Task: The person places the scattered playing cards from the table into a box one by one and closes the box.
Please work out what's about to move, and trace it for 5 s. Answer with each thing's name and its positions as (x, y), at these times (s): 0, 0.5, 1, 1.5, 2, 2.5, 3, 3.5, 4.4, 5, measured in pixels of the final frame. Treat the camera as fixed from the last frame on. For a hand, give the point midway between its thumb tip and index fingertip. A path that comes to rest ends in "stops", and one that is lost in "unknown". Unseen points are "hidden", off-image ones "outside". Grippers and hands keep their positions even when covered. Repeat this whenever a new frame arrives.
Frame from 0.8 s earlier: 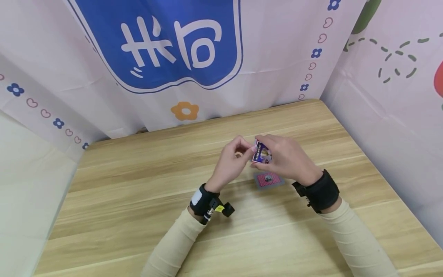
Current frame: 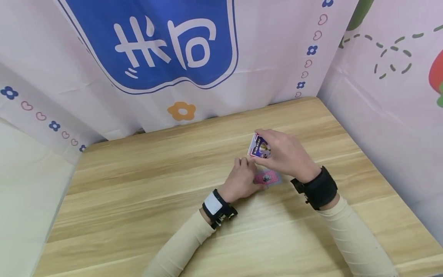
purple playing card box: (264, 148) (265, 146) (266, 145) (266, 148) (258, 159) (261, 155) (257, 157) (254, 158) (250, 135) (231, 151)
pink-backed playing cards: (267, 178) (237, 138) (238, 139) (240, 149) (232, 161) (244, 151) hidden hidden hidden hidden
left hand: (253, 180) (235, 145) (234, 143) (235, 155) (228, 167) (227, 152) (231, 159) (229, 161) (232, 140) (218, 143)
right hand: (247, 147) (249, 145) (250, 144) (247, 148) (239, 160) (243, 154) (239, 156) (235, 158) (253, 127) (233, 139)

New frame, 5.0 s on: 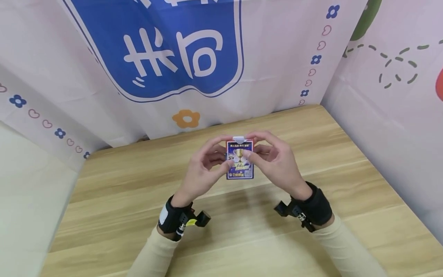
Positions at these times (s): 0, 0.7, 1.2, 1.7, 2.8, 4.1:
purple playing card box: (239, 159) (223, 160) (227, 161) (227, 160) (228, 161) hidden
left hand: (226, 151) (222, 148) (232, 157) (231, 156) (236, 164) unknown

